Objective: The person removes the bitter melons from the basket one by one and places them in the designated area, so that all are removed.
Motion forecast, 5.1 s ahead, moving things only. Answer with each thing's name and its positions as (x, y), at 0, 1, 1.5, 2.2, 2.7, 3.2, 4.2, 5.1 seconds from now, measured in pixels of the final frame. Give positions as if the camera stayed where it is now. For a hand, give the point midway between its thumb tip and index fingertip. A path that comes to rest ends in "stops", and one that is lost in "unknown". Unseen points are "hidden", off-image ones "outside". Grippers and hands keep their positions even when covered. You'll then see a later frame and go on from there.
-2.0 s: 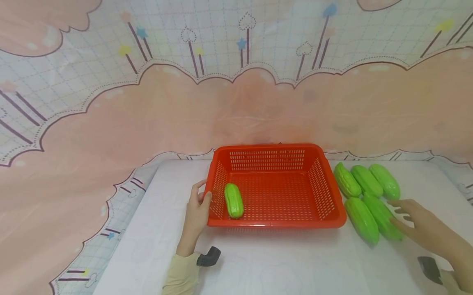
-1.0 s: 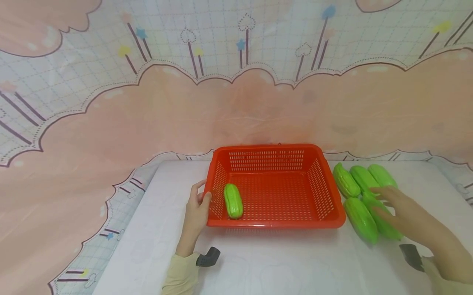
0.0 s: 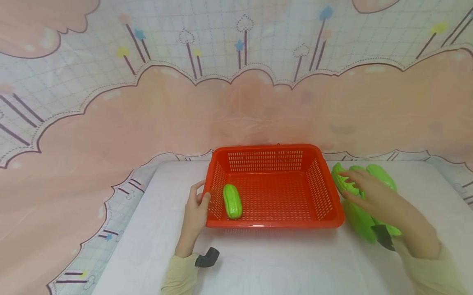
right hand: (334, 184) (309, 177) (298, 176) (285, 176) (277, 175) (269, 176) (255, 180) (242, 184)

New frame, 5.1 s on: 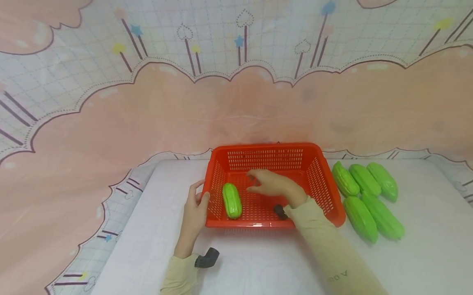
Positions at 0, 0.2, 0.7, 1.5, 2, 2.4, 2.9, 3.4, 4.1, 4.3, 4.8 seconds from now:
green bitter melon: (232, 201) (232, 201) (232, 201) (230, 201) (230, 202) (231, 201) (233, 198) (236, 193) (251, 184) (254, 182) (260, 181)
right hand: (242, 184) (238, 185) (231, 186) (225, 192) (223, 191) (223, 190) (223, 187) (225, 183) (241, 173) (244, 171) (250, 171)

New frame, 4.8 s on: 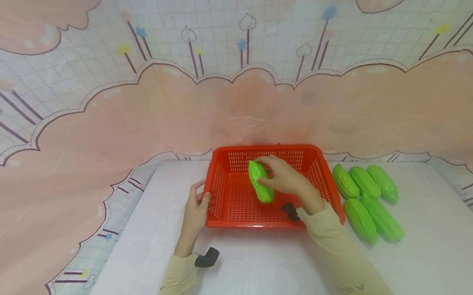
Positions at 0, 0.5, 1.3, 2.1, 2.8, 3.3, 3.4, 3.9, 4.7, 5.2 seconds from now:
green bitter melon: (261, 182) (270, 181) (287, 179) (306, 177) (324, 176) (335, 176) (338, 177) (349, 180) (370, 189) (383, 192)
right hand: (251, 172) (260, 170) (278, 168) (297, 166) (315, 165) (323, 164) (327, 164) (340, 169) (357, 177) (369, 180)

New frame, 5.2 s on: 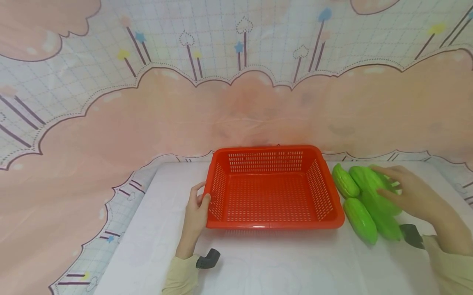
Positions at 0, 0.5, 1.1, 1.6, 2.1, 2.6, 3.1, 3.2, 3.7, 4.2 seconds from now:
green bitter melon: (382, 192) (395, 197) (402, 205) (405, 211) (404, 214) stops
right hand: (368, 179) (381, 185) (390, 193) (393, 199) (393, 202) (393, 203) (393, 203) (393, 203) (390, 201) (379, 188)

